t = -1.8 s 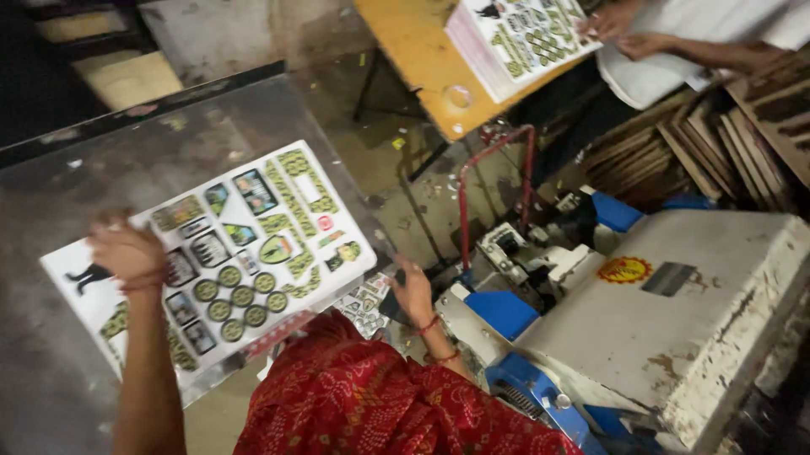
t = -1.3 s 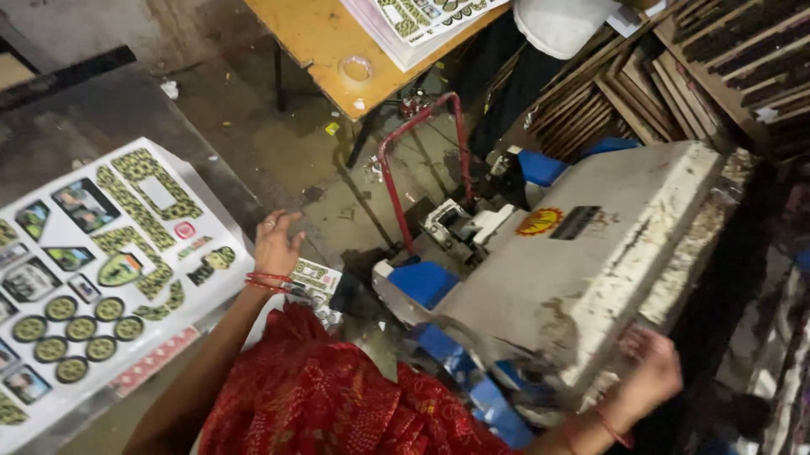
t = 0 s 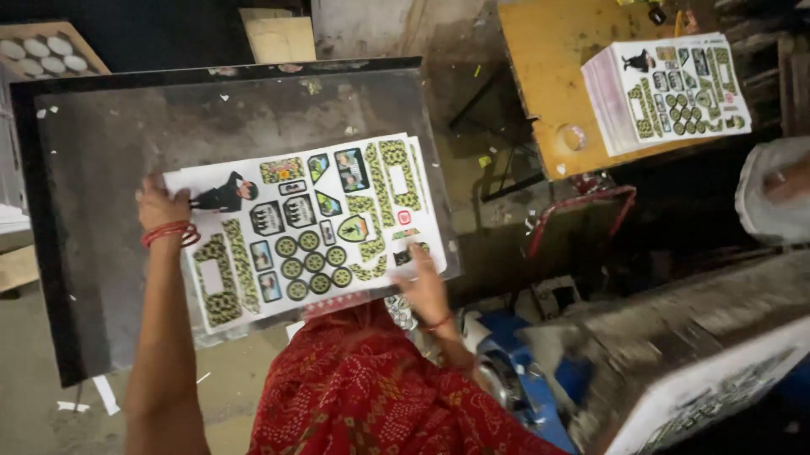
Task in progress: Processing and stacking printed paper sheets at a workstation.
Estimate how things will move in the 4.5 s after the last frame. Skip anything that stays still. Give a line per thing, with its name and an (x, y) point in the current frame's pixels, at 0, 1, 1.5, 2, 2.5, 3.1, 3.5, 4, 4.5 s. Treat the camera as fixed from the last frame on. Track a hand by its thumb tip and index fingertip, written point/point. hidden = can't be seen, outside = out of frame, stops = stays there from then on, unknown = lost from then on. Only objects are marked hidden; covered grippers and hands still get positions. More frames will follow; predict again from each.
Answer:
camouflage sticker sheet: (721, 398) (772, 425) (792, 436) (469, 247) (294, 221) (298, 219) (296, 227) stops
camouflage sticker sheet: (683, 88) (683, 88) (683, 88) (683, 88) (683, 88) (698, 227) (707, 308) (717, 397) (437, 235)
left hand: (189, 190)/(164, 172) (410, 237)/(411, 215) (522, 325)/(522, 312) (369, 230)/(359, 213) (183, 172)/(155, 147) (225, 166)/(210, 150) (429, 238)/(431, 216) (502, 309)/(507, 294) (347, 222)/(352, 198)
right hand: (393, 278)/(412, 244) (558, 374)/(552, 368) (728, 419)/(725, 412) (466, 303)/(474, 283) (391, 285)/(417, 226) (418, 278)/(443, 247) (615, 397)/(603, 393) (674, 385)/(671, 388) (472, 302)/(475, 285)

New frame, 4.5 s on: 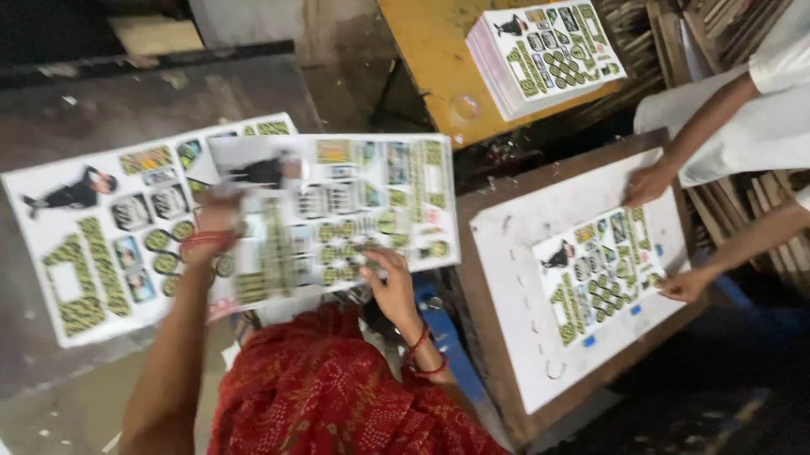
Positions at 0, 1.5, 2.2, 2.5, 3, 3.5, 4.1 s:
camouflage sticker sheet: (335, 215) (141, 219) (141, 219) (141, 219) hidden hidden hidden
camouflage sticker sheet: (600, 272) hidden (481, 264) (305, 198) (176, 227) (198, 227) (160, 212)
left hand: (243, 218)/(244, 192) (330, 217)/(330, 195) (413, 261)/(410, 253) (194, 193)/(184, 188) (4, 188)/outside (66, 164)/(58, 154) (345, 223)/(342, 205)
right hand: (362, 270)/(365, 254) (524, 359)/(521, 358) (420, 277)/(434, 260) (330, 257)/(334, 241) (268, 252)/(289, 195) (299, 265)/(326, 226) outside

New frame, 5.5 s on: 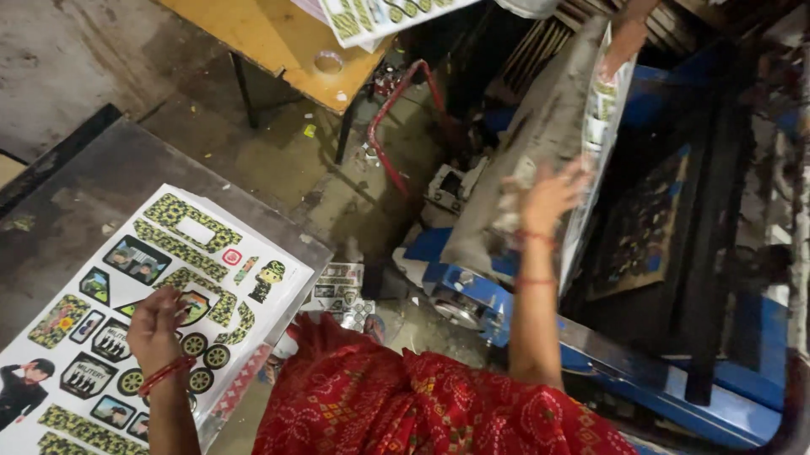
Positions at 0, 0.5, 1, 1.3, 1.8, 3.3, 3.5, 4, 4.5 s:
camouflage sticker sheet: (597, 133) (514, 103) (188, 255) (28, 310) (67, 387) (234, 316) stops
camouflage sticker sheet: (392, 15) (392, 15) (392, 15) (392, 15) (392, 15) hidden hidden (548, 172) (199, 288)
left hand: (168, 302)/(170, 294) (274, 286)/(244, 262) (195, 284)/(190, 260) outside outside (356, 268)/(356, 299) (352, 261)/(362, 278) (369, 267)/(369, 259) (90, 345)/(54, 349)
right hand: (503, 179)/(542, 156) (493, 158)/(503, 149) (322, 214)/(295, 178) (194, 332)/(177, 268) (236, 314)/(216, 251) (366, 316)/(360, 308) (463, 280)/(457, 271) (462, 209)/(484, 201) (302, 299)/(295, 283)

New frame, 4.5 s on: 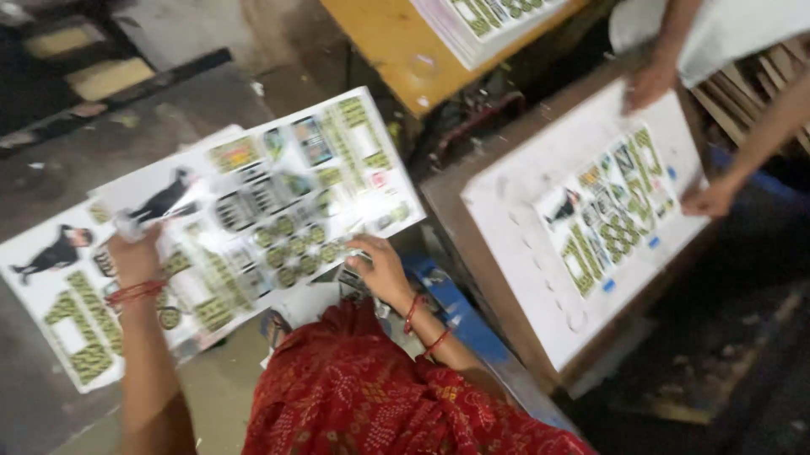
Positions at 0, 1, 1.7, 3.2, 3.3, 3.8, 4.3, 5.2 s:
camouflage sticker sheet: (266, 212) (161, 252) (187, 248) hidden hidden hidden hidden hidden
camouflage sticker sheet: (610, 212) (610, 212) (610, 212) (212, 271) (209, 262) (209, 262) (209, 262) hidden
camouflage sticker sheet: (500, 13) (500, 13) (500, 13) hidden hidden hidden (664, 242) (135, 260)
left hand: (167, 228)/(141, 220) (33, 230)/(41, 214) (380, 241)/(379, 224) (109, 228)/(96, 224) (205, 228)/(204, 231) outside (472, 342)/(474, 344) (30, 272)/(19, 272)
right hand: (346, 260)/(346, 244) (318, 263)/(331, 226) (756, 310)/(741, 311) (309, 256)/(311, 214) (312, 256)/(310, 219) (508, 284)/(524, 263) (629, 250)/(637, 253) (239, 266)/(235, 239)

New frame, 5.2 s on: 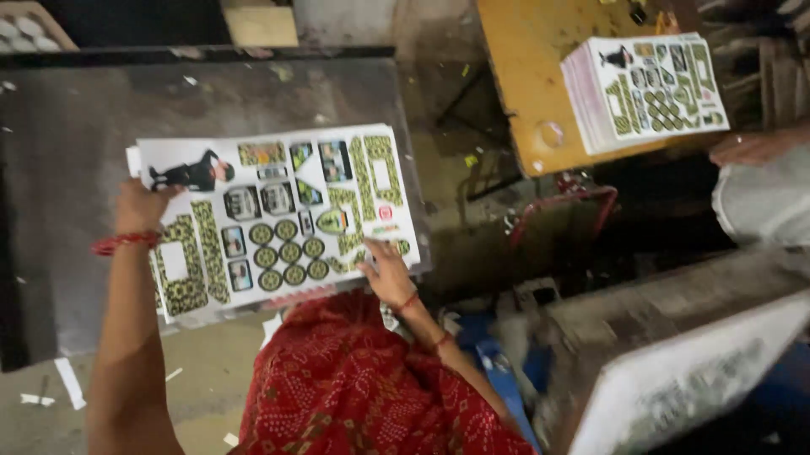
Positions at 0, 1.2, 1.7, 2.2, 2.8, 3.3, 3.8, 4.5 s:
camouflage sticker sheet: (276, 217) (304, 233) (304, 233) (304, 233) hidden hidden hidden hidden
camouflage sticker sheet: (702, 385) hidden (672, 390) (356, 208) (267, 225) (254, 221) stops
camouflage sticker sheet: (658, 86) (658, 86) (658, 86) (658, 86) hidden hidden hidden (457, 254)
left hand: (182, 186)/(169, 180) (402, 226)/(405, 210) (497, 320)/(501, 307) (258, 182)/(256, 177) (165, 158)/(166, 147) (237, 164)/(228, 150) (429, 241)/(432, 227) (372, 246)/(376, 219)
right hand: (363, 264)/(369, 238) (633, 448)/(634, 440) (586, 343)/(607, 350) (415, 283)/(419, 267) (374, 282)/(400, 238) (412, 297)/(429, 286) outside (445, 310)/(452, 291)

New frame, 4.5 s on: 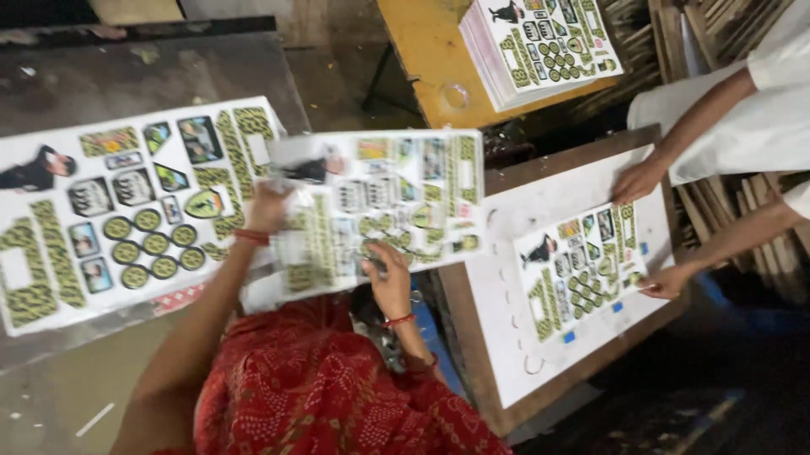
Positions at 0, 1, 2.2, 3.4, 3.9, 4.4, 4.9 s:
camouflage sticker sheet: (373, 209) (138, 187) (134, 190) hidden hidden hidden hidden
camouflage sticker sheet: (582, 268) hidden (494, 253) (167, 199) (156, 180) stops
camouflage sticker sheet: (547, 38) (547, 38) (547, 38) hidden hidden (643, 337) (597, 270)
left hand: (295, 218)/(295, 190) (18, 128)/(19, 134) (407, 249)/(408, 240) (24, 125)/(22, 128) (264, 184)/(264, 162) (395, 265)/(404, 250) (370, 227)/(376, 218)
right hand: (361, 262)/(368, 244) (279, 242)/(309, 206) (441, 264)/(459, 253) (271, 240)/(298, 200) (443, 324)/(439, 321) (616, 357)/(616, 362) (493, 271)/(494, 267)

